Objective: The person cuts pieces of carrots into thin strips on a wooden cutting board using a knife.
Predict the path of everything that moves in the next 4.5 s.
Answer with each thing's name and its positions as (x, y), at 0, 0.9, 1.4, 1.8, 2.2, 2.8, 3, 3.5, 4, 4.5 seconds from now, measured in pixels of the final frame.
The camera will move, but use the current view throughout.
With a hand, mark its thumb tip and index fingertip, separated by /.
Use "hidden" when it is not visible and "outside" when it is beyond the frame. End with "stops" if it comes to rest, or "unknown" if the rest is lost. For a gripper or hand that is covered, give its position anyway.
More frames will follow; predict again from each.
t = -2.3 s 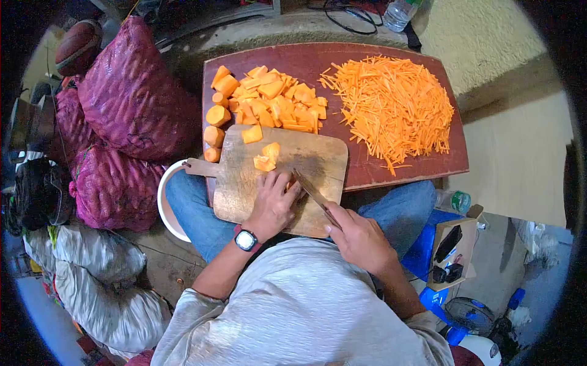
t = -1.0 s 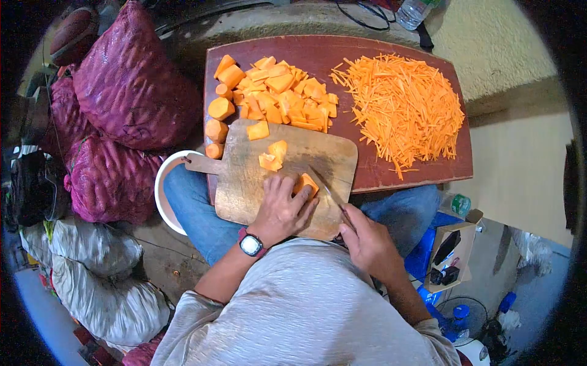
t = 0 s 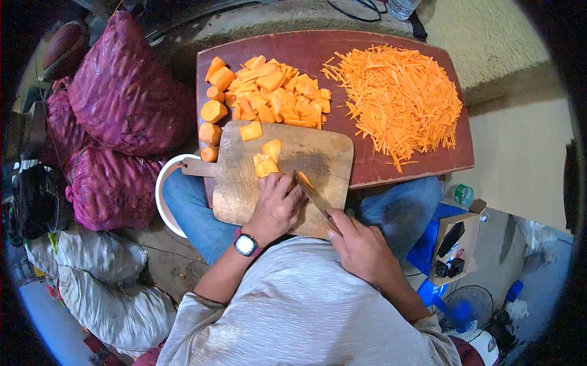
kitchen knife: (317, 200) (302, 185) (306, 193) (300, 190) (297, 187) (298, 192) (301, 197) (306, 207) (295, 195) (300, 204)
left hand: (300, 204)/(304, 187) (297, 203)/(304, 186) (293, 206)/(302, 186) (294, 206)/(301, 188) (291, 205)/(297, 189) (291, 208)/(296, 192) (290, 209)/(294, 193) stops
right hand: (332, 235)/(332, 212) (319, 224)/(320, 201) (321, 226)/(321, 209) (319, 224)/(317, 205) (316, 224)/(314, 203) (315, 228)/(314, 205) (319, 233)/(317, 212) (318, 234)/(318, 212) (312, 227)/(311, 207) (316, 232)/(314, 211)

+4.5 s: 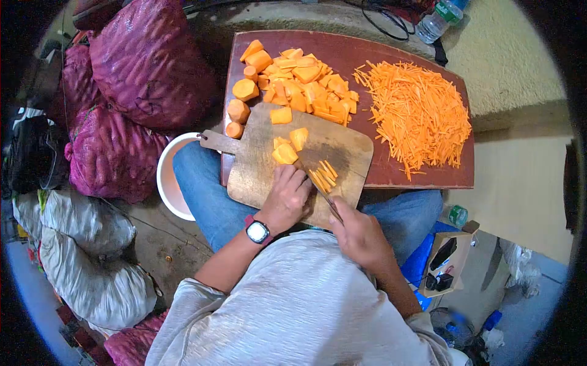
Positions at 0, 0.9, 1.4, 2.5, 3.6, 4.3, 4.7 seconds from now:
kitchen knife: (322, 192) (317, 183) (343, 188) (415, 178) (356, 181) (355, 184) (354, 173)
square carrot slice: (281, 115) (281, 115) (281, 115) (281, 115) hidden (330, 173) (329, 173)
left hand: (308, 198)/(313, 182) (307, 195)/(310, 183) (298, 178)/(299, 175) (348, 118)/(353, 106) (295, 129)/(288, 124) (321, 185)/(328, 170) (325, 184)/(327, 165)
right hand: (334, 221)/(334, 201) (333, 212)/(331, 197) (356, 209)/(351, 198) (411, 196)/(418, 180) (363, 209)/(360, 192) (362, 211)/(362, 190) (359, 199)/(359, 179)

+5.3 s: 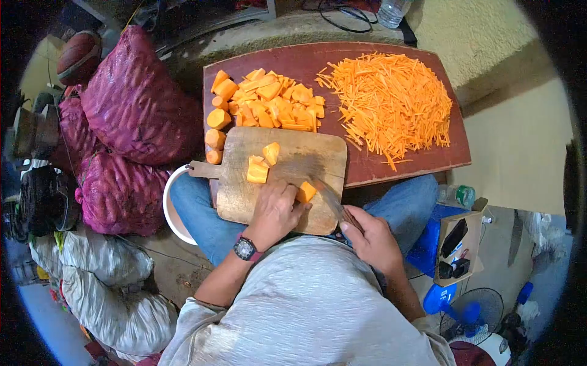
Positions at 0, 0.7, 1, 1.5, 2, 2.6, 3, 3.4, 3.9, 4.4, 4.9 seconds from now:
kitchen knife: (334, 201) (332, 195) (326, 194) (324, 186) (316, 179) (310, 179) (314, 185) (315, 187) (308, 184) (310, 188) (311, 190)
square carrot slice: (305, 192) (307, 177) (306, 175) (307, 173) (311, 176) (307, 169) stops
left hand: (304, 205)/(295, 196) (310, 193)/(300, 181) (309, 190)/(306, 180) (308, 188)/(305, 173) (299, 189)/(306, 174) (299, 189)/(306, 175) (297, 189)/(303, 174) (298, 191)/(303, 176) (296, 190)/(300, 176) (300, 201)/(299, 181) (297, 196)/(297, 183)
right hand: (343, 225)/(343, 208) (338, 217)/(337, 198) (332, 216)/(330, 197) (334, 215)/(334, 193) (328, 209)/(327, 187) (324, 208)/(323, 191) (326, 213)/(326, 196) (326, 215)/(325, 198) (320, 208)/(319, 190) (318, 208)/(318, 195) (322, 214)/(322, 203)

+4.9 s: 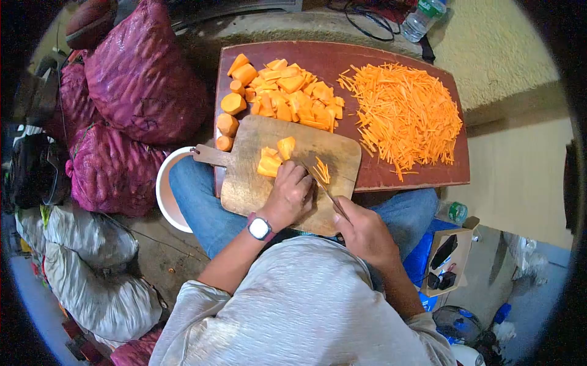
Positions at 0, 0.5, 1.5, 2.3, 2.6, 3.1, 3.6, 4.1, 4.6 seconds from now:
kitchen knife: (327, 191) (326, 189) (370, 161) (335, 202) (325, 189) (321, 189) (321, 194) (318, 189) (319, 188)
tapered carrot slice: (286, 147) (286, 147) (292, 150) (318, 177) stops
left hand: (307, 194)/(310, 181) (311, 188)/(309, 183) (291, 160)/(295, 138) (301, 199)/(314, 182) (302, 200)/(316, 184) (304, 198)/(314, 184) stops
right hand: (336, 216)/(336, 205) (331, 212)/(331, 196) (376, 182)/(373, 172) (344, 233)/(345, 215) (333, 220)/(336, 206) (331, 218)/(333, 207) (332, 226)/(333, 214) (328, 218)/(332, 208) (328, 213)/(330, 204)

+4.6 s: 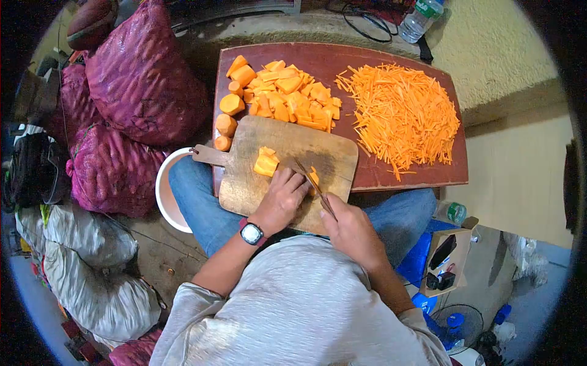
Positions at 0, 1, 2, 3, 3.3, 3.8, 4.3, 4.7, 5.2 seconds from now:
kitchen knife: (316, 188) (312, 185) (311, 190) (320, 186) (321, 184) (366, 162) (319, 187) (331, 186) (333, 187)
tapered carrot slice: (314, 178) (313, 180) (312, 180) (313, 188) (310, 185) (357, 148) hidden hidden hidden
rectangular carrot slice: (266, 165) (266, 165) (266, 165) (266, 165) (266, 165) (265, 158) (270, 165) (310, 182) (277, 170)
irregular carrot offcut: (267, 152) (267, 152) (267, 152) (267, 152) (267, 152) (267, 152) (267, 151) (311, 174) (311, 179)
left hand: (303, 198)/(308, 183) (302, 197)/(306, 182) (300, 202)/(305, 184) (309, 191)/(307, 181) (305, 188)/(305, 181) (287, 181)/(286, 168) (272, 180)/(266, 157) (317, 206)/(321, 184) (282, 181)/(278, 167)
right hand: (324, 212)/(327, 203) (320, 213)/(322, 200) (320, 214)/(322, 207) (329, 210)/(327, 202) (330, 211)/(329, 201) (365, 186)/(367, 178) (325, 212)/(326, 200) (339, 212)/(340, 199) (339, 213)/(339, 199)

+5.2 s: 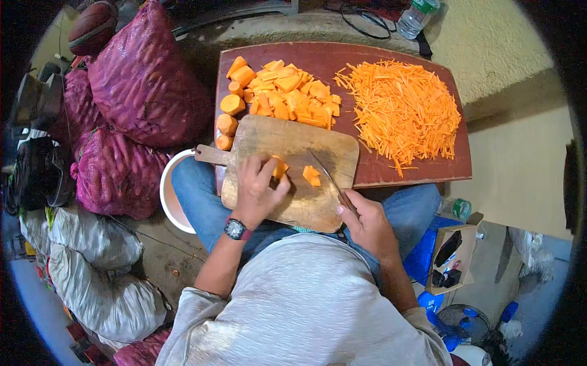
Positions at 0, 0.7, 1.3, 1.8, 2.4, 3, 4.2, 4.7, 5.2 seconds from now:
kitchen knife: (334, 183) (321, 179) (323, 188) (320, 187) (326, 188) (329, 188) (322, 192) (314, 205) (314, 200)
left hand: (283, 178)/(278, 165) (306, 191)/(312, 176) (304, 191)/(309, 176) (304, 195)/(309, 176) (303, 194)/(307, 177) (307, 188)/(307, 176) (289, 179)/(293, 166) (313, 182)/(321, 151) (278, 149)/(279, 141)
right hand: (340, 209)/(340, 195) (330, 206)/(331, 193) (333, 212)/(333, 204) (327, 207)/(329, 200) (334, 211)/(333, 201) (338, 208)/(338, 205) (331, 220)/(331, 206) (326, 230)/(326, 209) (322, 227)/(325, 212)

